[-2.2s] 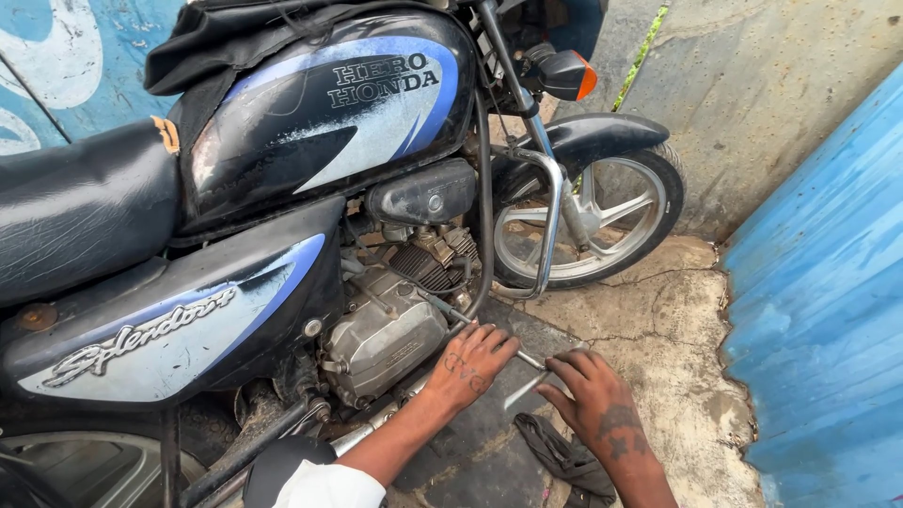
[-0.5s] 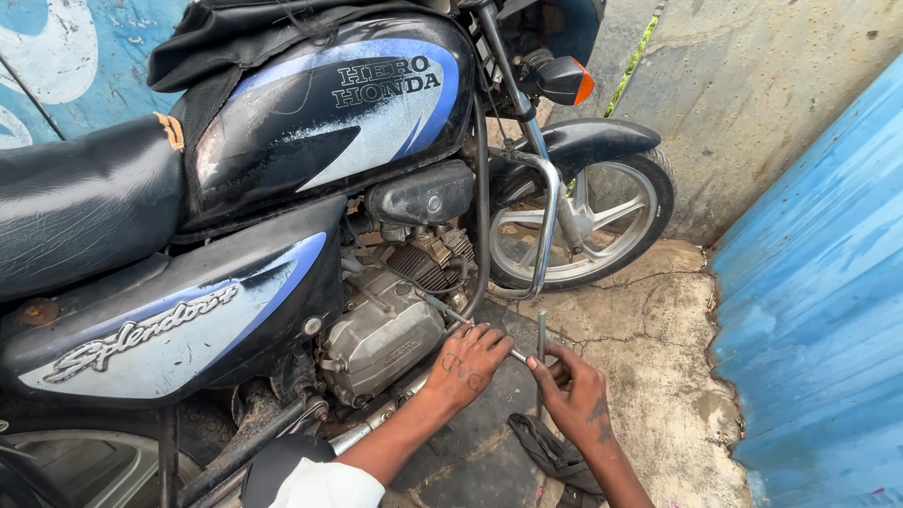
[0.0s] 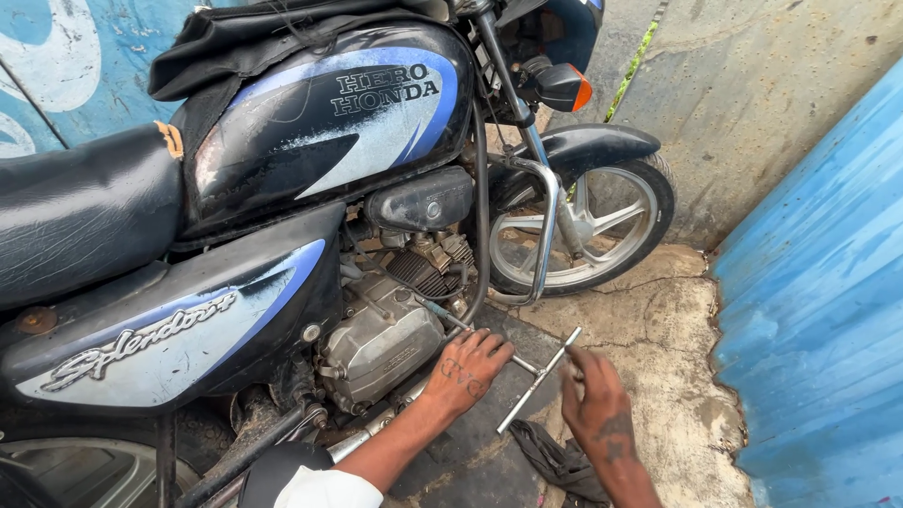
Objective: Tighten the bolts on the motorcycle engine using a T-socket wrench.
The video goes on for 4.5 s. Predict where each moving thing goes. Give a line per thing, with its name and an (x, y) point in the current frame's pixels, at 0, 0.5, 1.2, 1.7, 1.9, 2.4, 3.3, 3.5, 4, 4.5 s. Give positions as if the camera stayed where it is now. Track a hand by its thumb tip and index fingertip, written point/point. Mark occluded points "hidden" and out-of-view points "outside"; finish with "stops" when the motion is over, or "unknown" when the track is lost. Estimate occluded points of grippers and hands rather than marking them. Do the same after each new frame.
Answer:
right hand: (561, 369)/(565, 351) (549, 354)/(547, 356) (531, 400)/(534, 360) (527, 384)/(538, 367) (527, 372)/(535, 376) (559, 359)/(564, 356) (552, 354)/(542, 386) (557, 363)/(562, 349) (535, 391)/(540, 361) (532, 378)/(541, 366)

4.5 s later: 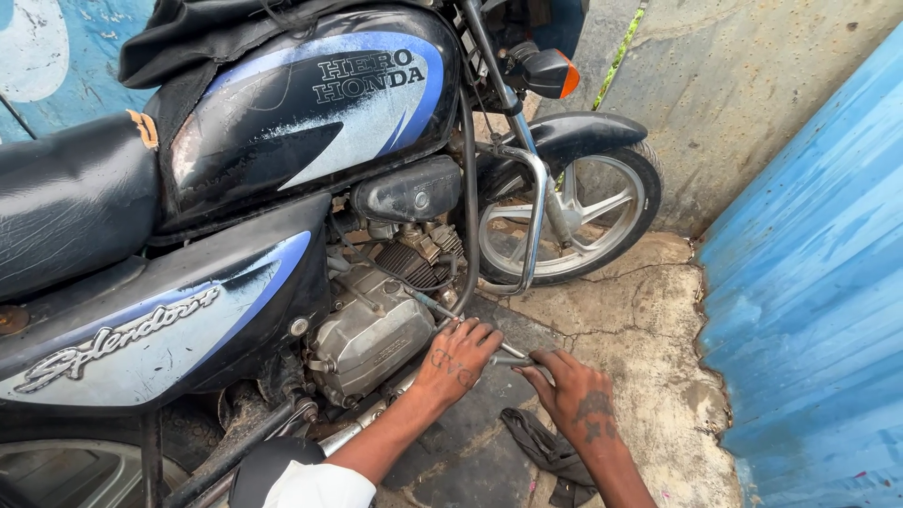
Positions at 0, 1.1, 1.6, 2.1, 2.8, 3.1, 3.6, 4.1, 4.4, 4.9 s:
left hand: (481, 350)/(496, 335) (479, 348)/(498, 332) (479, 350)/(498, 333) (480, 348)/(497, 333) (496, 354)/(495, 340) (503, 360)/(496, 339) (495, 359)/(492, 345) (478, 349)/(495, 339) stops
right hand: (523, 370)/(533, 358) (522, 383)/(531, 353) (545, 343)/(533, 377) (524, 389)/(523, 357) (518, 387)/(517, 351) (519, 381)/(520, 353) (514, 371)/(518, 352) (535, 343)/(511, 365) (546, 352)/(551, 354) (519, 390)/(519, 353)

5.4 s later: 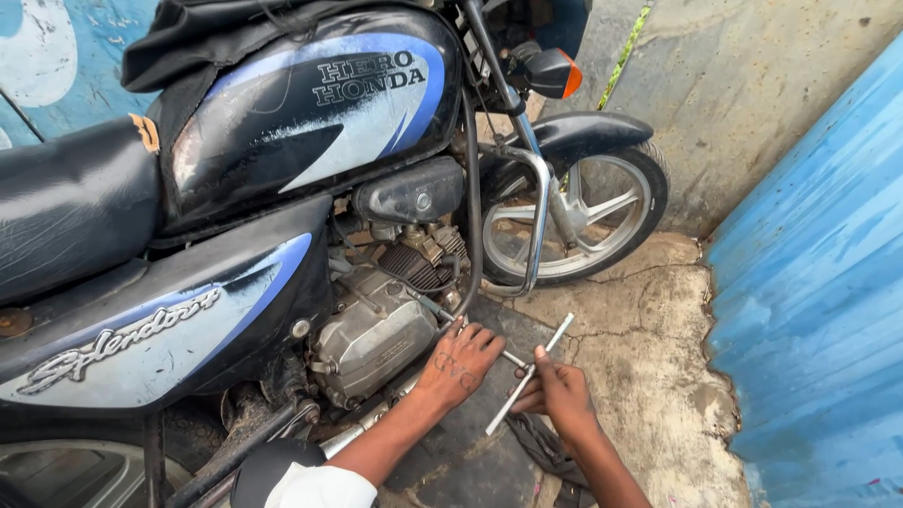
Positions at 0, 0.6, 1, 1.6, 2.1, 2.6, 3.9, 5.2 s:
steel T-handle socket wrench: (509, 356) (505, 357) (505, 351) (508, 354) (506, 354) (503, 349) (509, 360) (480, 340)
left hand: (482, 354)/(497, 341) (482, 355)/(492, 343) (490, 351)/(493, 341) (478, 352)/(496, 339) (482, 352)/(493, 340) (485, 348)/(492, 333) (508, 371)/(507, 338) (540, 394)/(542, 377)
right hand: (542, 351)/(521, 381) (535, 385)/(527, 359) (523, 389)/(521, 352) (533, 351)/(517, 371) (532, 388)/(536, 328) (517, 384)/(528, 349) (517, 404)/(528, 354) (522, 361)/(553, 348)

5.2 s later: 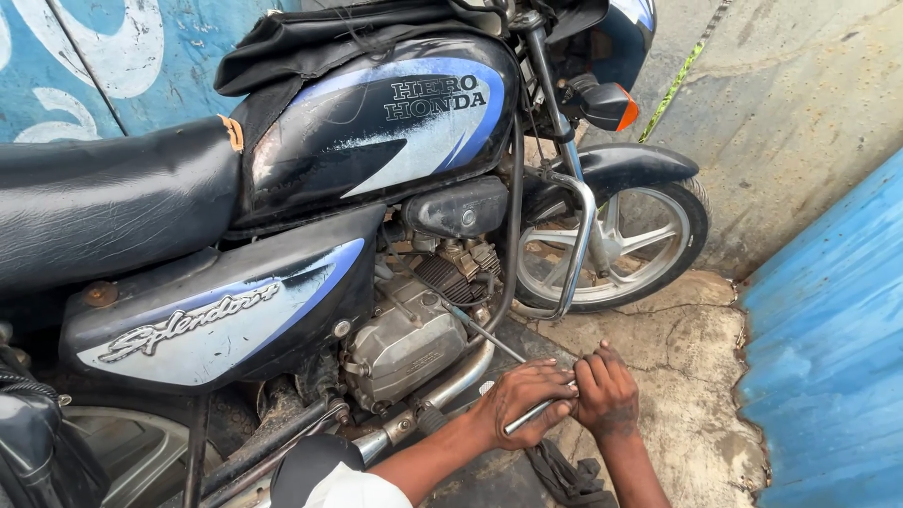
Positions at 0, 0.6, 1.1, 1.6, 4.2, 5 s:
steel T-handle socket wrench: (511, 353) (506, 348) (505, 350) (509, 345) hidden (533, 367)
left hand: (570, 413)/(571, 396) (586, 439)/(575, 381) (580, 376)/(574, 394) (607, 366)/(588, 387) outside (514, 434)/(505, 429)
right hand: (551, 378)/(581, 368) (542, 404)/(567, 365) (561, 375)/(566, 390) (561, 375)/(563, 407) (532, 234)/(525, 236) (577, 459)/(559, 367)

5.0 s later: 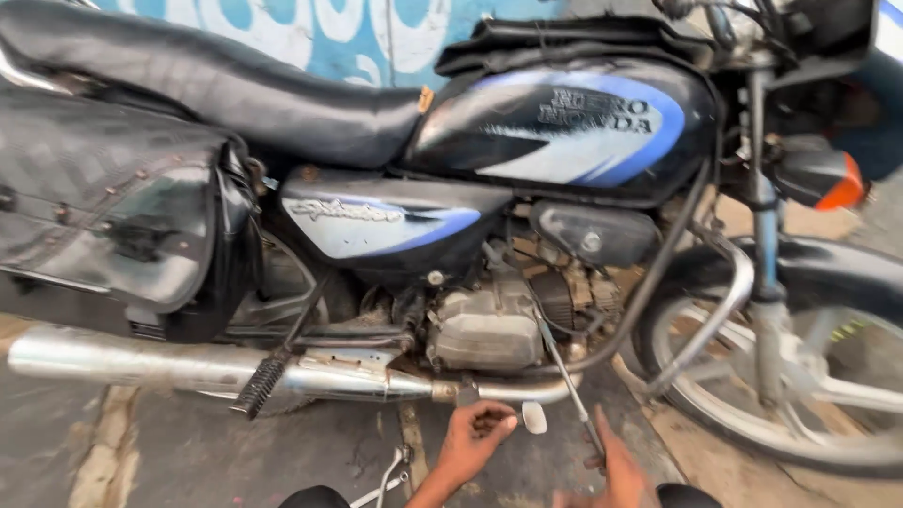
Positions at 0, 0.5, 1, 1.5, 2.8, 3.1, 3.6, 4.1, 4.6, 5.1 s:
steel T-handle socket wrench: (571, 388) (583, 438) (443, 409) (461, 368) (456, 406) (449, 369) stops
left hand: (512, 415)/(511, 411) (481, 448)/(485, 431) (414, 383)/(442, 374) (461, 350)/(478, 344) (442, 363)/(451, 345) (498, 405)/(499, 371) (510, 411)/(496, 409) (508, 415)/(484, 416) (501, 419)/(483, 415) (493, 403)/(466, 410)
right hand: (563, 487)/(598, 405) (588, 461)/(600, 491) (470, 436)/(480, 409) (449, 426)/(444, 416) (433, 422)/(453, 377) (450, 420)/(457, 395) (441, 428)/(460, 395) (458, 423)/(459, 404) (466, 432)/(469, 400) (469, 431)/(463, 414)

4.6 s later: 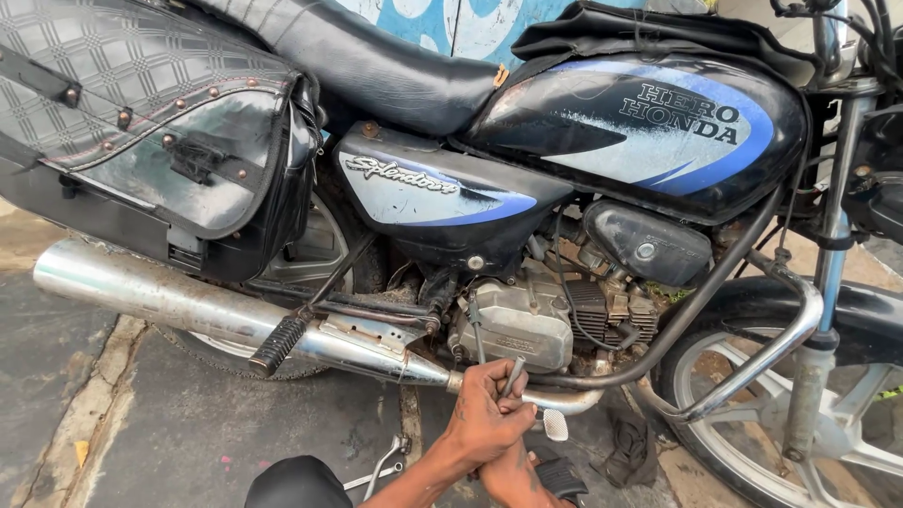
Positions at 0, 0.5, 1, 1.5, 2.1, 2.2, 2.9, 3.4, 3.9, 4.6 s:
steel T-handle socket wrench: (480, 351) (476, 349) (482, 361) (484, 418) (472, 374) (474, 372) (466, 372) (483, 385) (485, 374) (468, 381)
left hand: (533, 411)/(514, 403) (522, 394)/(493, 397) (411, 390)/(430, 430) (141, 116)/(201, 158) (449, 372)/(455, 374) (448, 374)/(459, 379) (465, 383)/(471, 370) (471, 377)/(472, 368) (474, 398)/(480, 371) (481, 379)/(475, 349)
right hand: (475, 426)/(483, 394) (483, 424)/(478, 405) (506, 412)/(493, 355) (586, 212)/(603, 157) (407, 423)/(408, 429) (398, 424)/(407, 441) (455, 411)/(475, 396) (478, 414)/(494, 394) (461, 394)/(475, 358) (481, 426)/(468, 395)

